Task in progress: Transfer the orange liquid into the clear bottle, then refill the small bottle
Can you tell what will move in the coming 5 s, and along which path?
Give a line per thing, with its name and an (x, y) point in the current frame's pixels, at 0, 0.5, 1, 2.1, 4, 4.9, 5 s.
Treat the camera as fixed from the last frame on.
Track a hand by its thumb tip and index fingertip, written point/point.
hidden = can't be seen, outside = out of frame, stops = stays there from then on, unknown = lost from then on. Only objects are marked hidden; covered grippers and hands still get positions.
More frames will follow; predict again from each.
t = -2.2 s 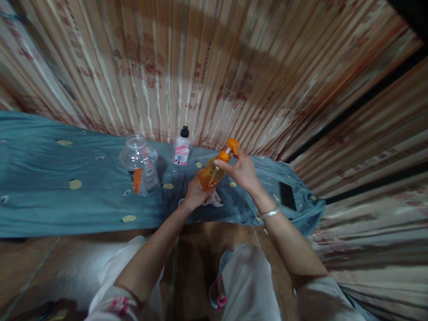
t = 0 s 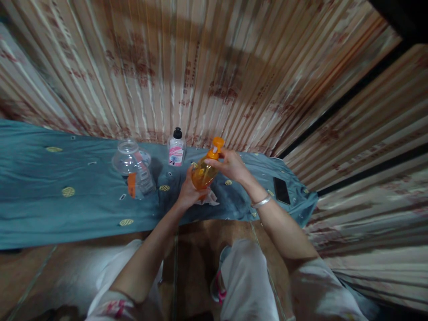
orange pump bottle: (206, 169) (215, 155) (220, 146) (221, 147) (226, 148) (228, 151) (228, 151)
left hand: (210, 190)/(196, 165) (208, 188)/(192, 167) (210, 191)/(200, 172) (213, 169)/(205, 155) (216, 168)/(213, 153) (183, 195)/(186, 204) (176, 194)/(178, 206)
right hand: (204, 160)/(211, 159) (217, 135)/(224, 139) (221, 131)/(226, 133) (219, 144)/(225, 140) (217, 153)/(228, 151) (199, 191)/(203, 181) (192, 191)/(196, 180)

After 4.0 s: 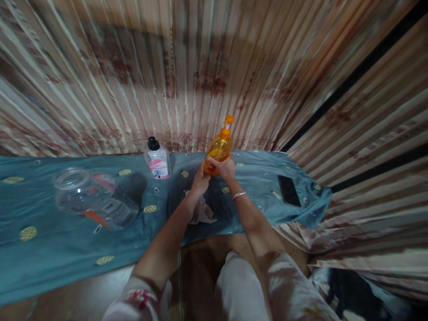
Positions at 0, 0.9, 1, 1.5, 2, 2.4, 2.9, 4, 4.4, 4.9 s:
small clear bottle with pink label: (158, 163) (158, 163) (158, 163) (158, 163) (158, 163) (158, 163) (158, 163) (161, 185) (145, 233) (144, 243)
black bottle cap: (153, 144) (153, 144) (153, 144) (153, 144) (153, 144) (153, 144) (153, 144) (173, 158) (133, 215) (125, 238)
white tissue: (203, 211) (203, 211) (203, 211) (203, 211) (203, 211) (203, 211) (186, 218) (144, 297) stops
large clear bottle with orange label: (96, 200) (96, 200) (96, 200) (96, 200) (96, 200) (96, 200) (98, 199) (66, 226) stops
left hand: (210, 175)/(206, 157) (167, 224)/(174, 231) (156, 225)/(163, 236) (183, 256)/(182, 232) (127, 244)/(133, 225) (86, 243)/(68, 224) (131, 207)/(74, 198) (147, 247)/(111, 228) (162, 246)/(122, 217) (163, 256)/(136, 225)
right hand: (209, 158)/(223, 153) (188, 213)/(194, 197) (179, 215)/(185, 198) (171, 240)/(136, 248) (154, 255)/(147, 240) (183, 228)/(183, 217) (190, 209)/(190, 196) (157, 177)/(173, 161) (112, 254)/(136, 214) (116, 236)/(130, 224)

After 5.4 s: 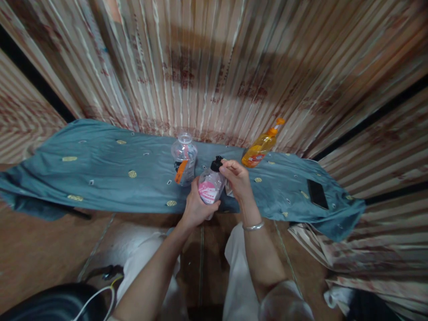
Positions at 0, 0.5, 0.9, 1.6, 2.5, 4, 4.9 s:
small clear bottle with pink label: (211, 185) (212, 187) (212, 187) (213, 187) (213, 188) (200, 182) (189, 180)
black bottle cap: (217, 164) (221, 166) (224, 167) (226, 169) (226, 169) (230, 167) (204, 189)
left hand: (217, 201)/(201, 178) (216, 201)/(203, 178) (215, 201)/(205, 179) (214, 202)/(204, 179) (213, 202)/(204, 179) (203, 198)/(190, 175) (196, 195)/(179, 173)
right hand: (220, 168)/(223, 167) (220, 170)/(220, 166) (220, 171)/(219, 167) (221, 171)/(222, 168) (219, 173)/(225, 170) (227, 170)/(227, 170) (212, 185)/(214, 180)

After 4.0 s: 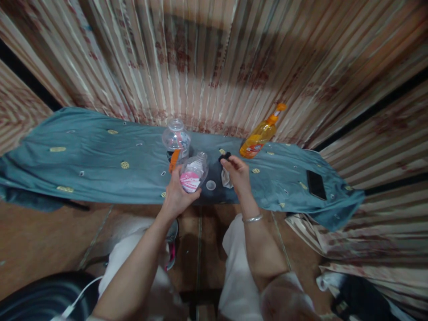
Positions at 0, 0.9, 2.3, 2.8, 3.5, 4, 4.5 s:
small clear bottle with pink label: (194, 173) (181, 170) (194, 168) (194, 167) (198, 169) (207, 170) (189, 170)
black bottle cap: (225, 157) (199, 180) stops
white tissue: (226, 178) (226, 178) (231, 165) (250, 149) (229, 175) (241, 174) (241, 174)
left hand: (197, 189)/(183, 165) (190, 186)/(170, 163) (201, 182)/(184, 161) (201, 182)/(185, 161) (206, 184)/(189, 162) (213, 186)/(197, 163) (198, 185)/(179, 166)
right hand: (222, 160)/(222, 160) (208, 176)/(209, 171) (245, 154)/(243, 154) (245, 161)/(245, 155) (233, 170)/(233, 167) (226, 165)/(219, 161) (200, 166)/(202, 161)

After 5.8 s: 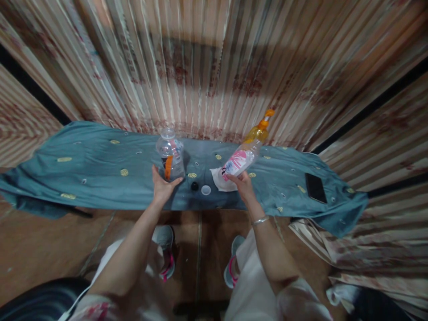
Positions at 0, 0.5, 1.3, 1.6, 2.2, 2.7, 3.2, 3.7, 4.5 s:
small clear bottle with pink label: (239, 161) (238, 164) (232, 164) (232, 166) (237, 166) (234, 167) (233, 166) (230, 167) (228, 167)
large clear bottle with orange label: (171, 155) (171, 154) (172, 143) (176, 144) (180, 147) (186, 151) (186, 154) (189, 155) (189, 151)
left hand: (183, 178)/(156, 165) (185, 178)/(165, 164) (184, 176)/(167, 163) (186, 178)/(165, 164) (174, 175)/(166, 166) (172, 176)/(169, 167) (168, 170)/(169, 164) (166, 165)/(166, 162) (163, 159)/(165, 155)
right hand: (228, 174)/(231, 170) (228, 177)/(233, 171) (222, 178)/(227, 172) (220, 178)/(226, 173) (224, 180)/(230, 175) stops

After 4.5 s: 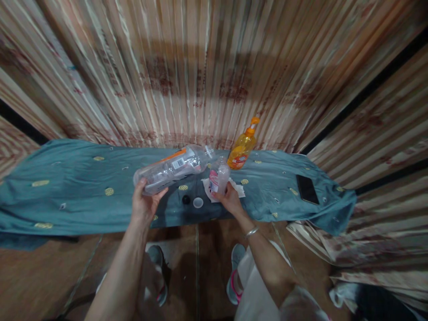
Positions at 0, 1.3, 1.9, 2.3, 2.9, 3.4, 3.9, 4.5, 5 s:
large clear bottle with orange label: (175, 168) (172, 164) (171, 165) (170, 164) (168, 163) (168, 163) (166, 162) stops
left hand: (148, 177)/(151, 171) (144, 168)/(148, 167) (143, 168)/(146, 166) (143, 167)/(145, 165) (144, 169)/(144, 166) (144, 169)/(143, 167) (143, 167)/(142, 165) (141, 167)/(142, 163) (140, 165)/(140, 160)
right hand: (213, 192)/(219, 184) (215, 193)/(219, 183) (214, 192)/(219, 183) (215, 192)/(220, 181) (219, 191)/(227, 179) (219, 191)/(227, 179) (217, 191)/(225, 179) stops

